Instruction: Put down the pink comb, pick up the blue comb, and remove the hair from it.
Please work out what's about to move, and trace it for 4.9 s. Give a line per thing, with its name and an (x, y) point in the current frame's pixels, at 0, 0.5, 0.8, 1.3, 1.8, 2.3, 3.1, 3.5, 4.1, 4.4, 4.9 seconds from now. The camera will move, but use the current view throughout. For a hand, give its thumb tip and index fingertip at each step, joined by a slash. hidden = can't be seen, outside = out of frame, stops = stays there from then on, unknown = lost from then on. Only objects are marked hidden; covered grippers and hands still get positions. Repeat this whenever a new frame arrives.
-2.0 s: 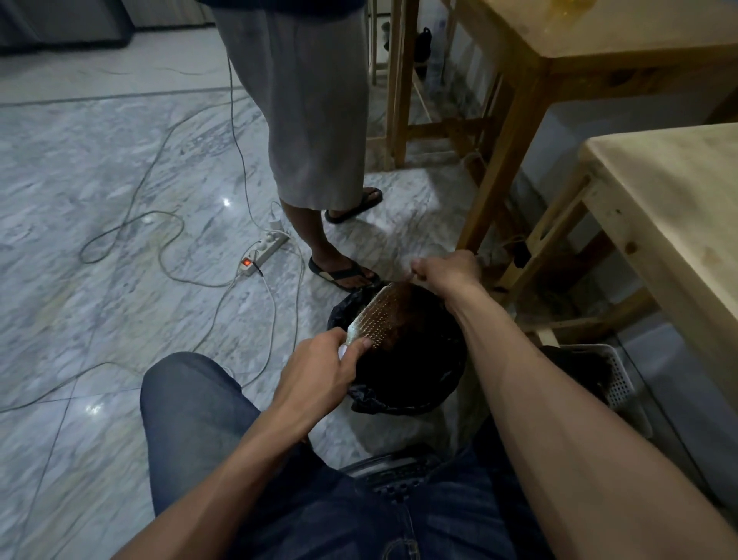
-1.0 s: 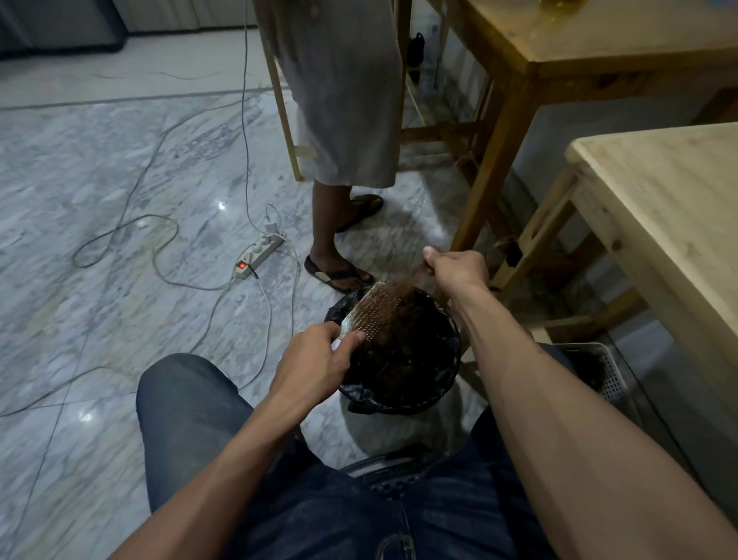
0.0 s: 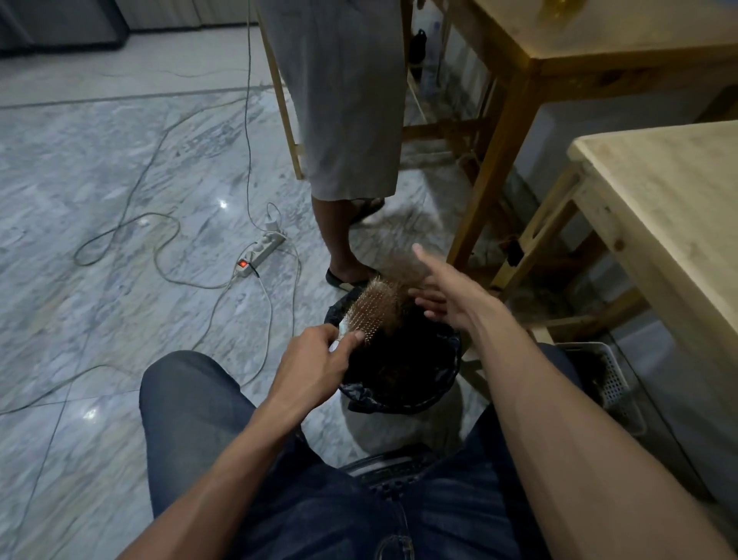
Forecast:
light blue comb: (357, 322) (353, 322) (343, 316) (321, 311) (344, 304) (346, 300) (335, 300) (360, 290) (351, 285) (367, 281) (371, 280)
clump of brown hair: (387, 300) (388, 302) (378, 293) (358, 292) (375, 301) (373, 303) (371, 306) (382, 299) (375, 296) (384, 297) (389, 294)
left hand: (359, 326)/(334, 350) (353, 324)/(328, 350) (344, 317)/(325, 346) (322, 310)/(306, 343) (344, 305)/(320, 337) (344, 299)/(323, 331) (336, 300)/(332, 329) (363, 291)/(347, 317) (351, 284)/(331, 317) (366, 288)/(348, 316) (378, 288)/(355, 311)
right hand: (410, 248)/(413, 285) (435, 257)/(452, 270) (430, 256)/(435, 271) (400, 292)/(405, 298) (408, 252)/(427, 238) (384, 293)/(392, 305) (391, 286)/(395, 303) (392, 264)/(400, 271) (396, 287)/(408, 273) (396, 267)/(401, 282) (396, 283)/(411, 265)

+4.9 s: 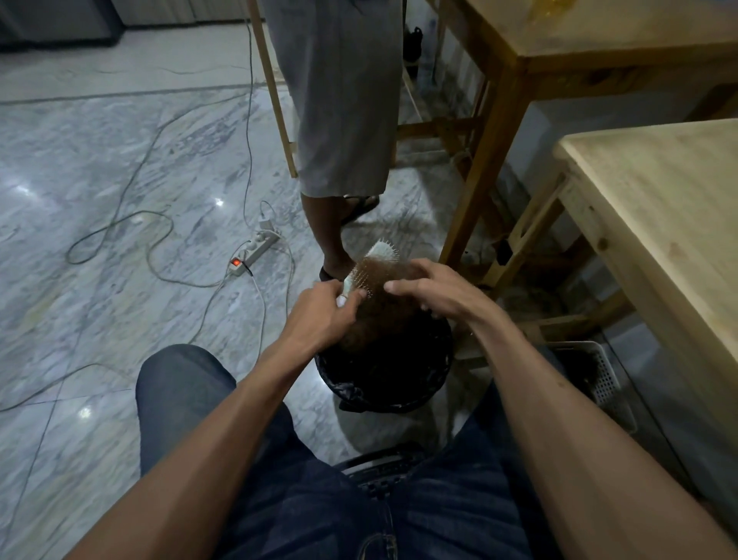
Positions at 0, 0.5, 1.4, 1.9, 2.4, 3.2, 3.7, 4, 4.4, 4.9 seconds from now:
light blue comb: (357, 279) (334, 267) (358, 273) (344, 281) (357, 288) (341, 314) (338, 297) (344, 295) (316, 307) (319, 288)
clump of brown hair: (376, 293) (360, 290) (368, 297) (360, 304) (372, 298) (367, 315) (362, 308) (365, 303) (358, 308) (358, 314)
left hand: (364, 287)/(342, 310) (342, 275)/(342, 291) (363, 282)/(351, 301) (350, 289)/(339, 309) (357, 298)/(350, 319) (347, 322)/(331, 344) (339, 306)/(324, 329) (346, 308)/(334, 330) (323, 307)/(311, 332) (330, 291)/(318, 316)
right hand: (383, 282)/(400, 264) (395, 296)/(391, 305) (360, 294)/(360, 287) (381, 334)/(377, 322) (389, 290)/(384, 297) (401, 297)/(397, 307) (402, 293)/(397, 290) (367, 285)/(371, 295) (393, 304)/(392, 311) (387, 297)/(387, 304)

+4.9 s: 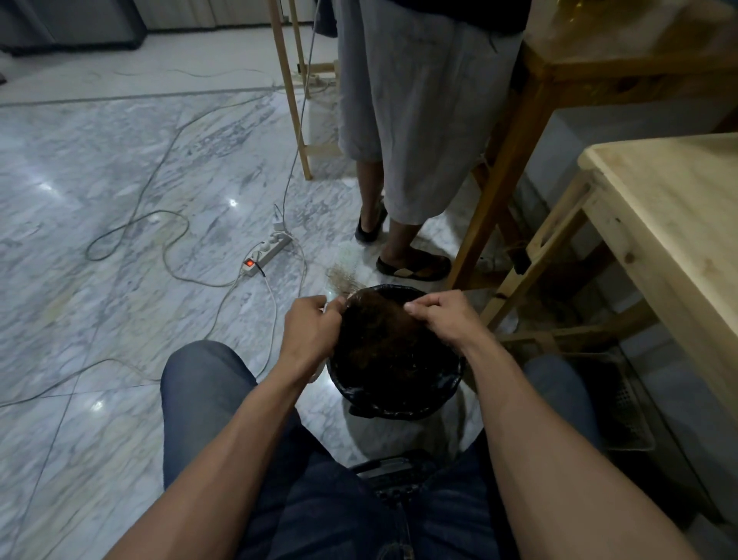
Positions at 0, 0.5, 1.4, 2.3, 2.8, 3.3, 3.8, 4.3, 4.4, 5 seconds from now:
light blue comb: (336, 293) (373, 293) (375, 294) (380, 290) (379, 289) (353, 278) (374, 292) (386, 288) (390, 280) (496, 175)
clump of brown hair: (375, 321) (394, 321) (393, 333) (390, 359) stops
left hand: (347, 296)/(334, 321) (372, 306)/(364, 327) (367, 319)/(364, 323) (370, 313)/(364, 298) (366, 310)/(358, 296) (344, 301)/(336, 294) (363, 307)/(355, 299) (380, 304)/(370, 292) (381, 301)/(374, 291) (471, 213)/(474, 189)
right hand: (402, 304)/(402, 311) (391, 287)/(387, 304) (391, 287)/(394, 304) (382, 286)/(378, 299) (385, 291)/(389, 309) (421, 329)/(400, 303) (394, 280)/(393, 283) (403, 269)/(401, 278) (409, 263)/(407, 271) (536, 146)/(530, 160)

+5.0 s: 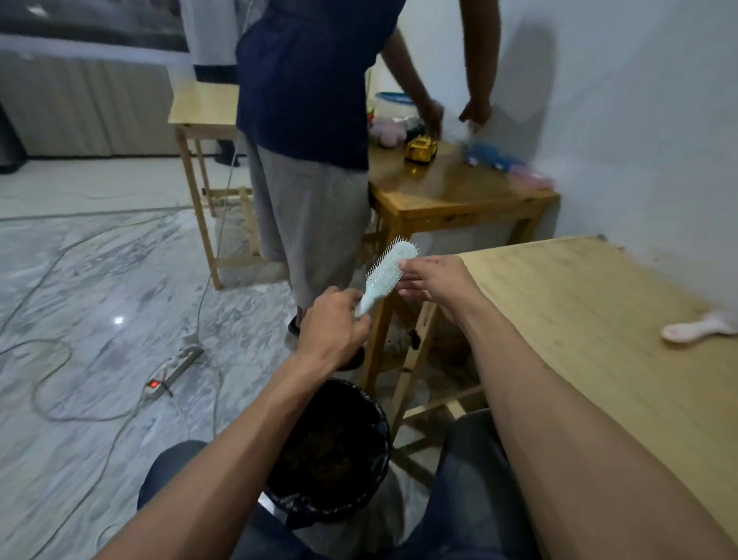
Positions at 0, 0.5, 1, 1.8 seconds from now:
light blue comb: (379, 284) (582, 275) (726, 341) outside
left hand: (367, 311)/(367, 294) (557, 300)/(551, 288) (705, 355)/(693, 346) outside
right hand: (400, 265)/(399, 272) (623, 260)/(617, 269) outside outside

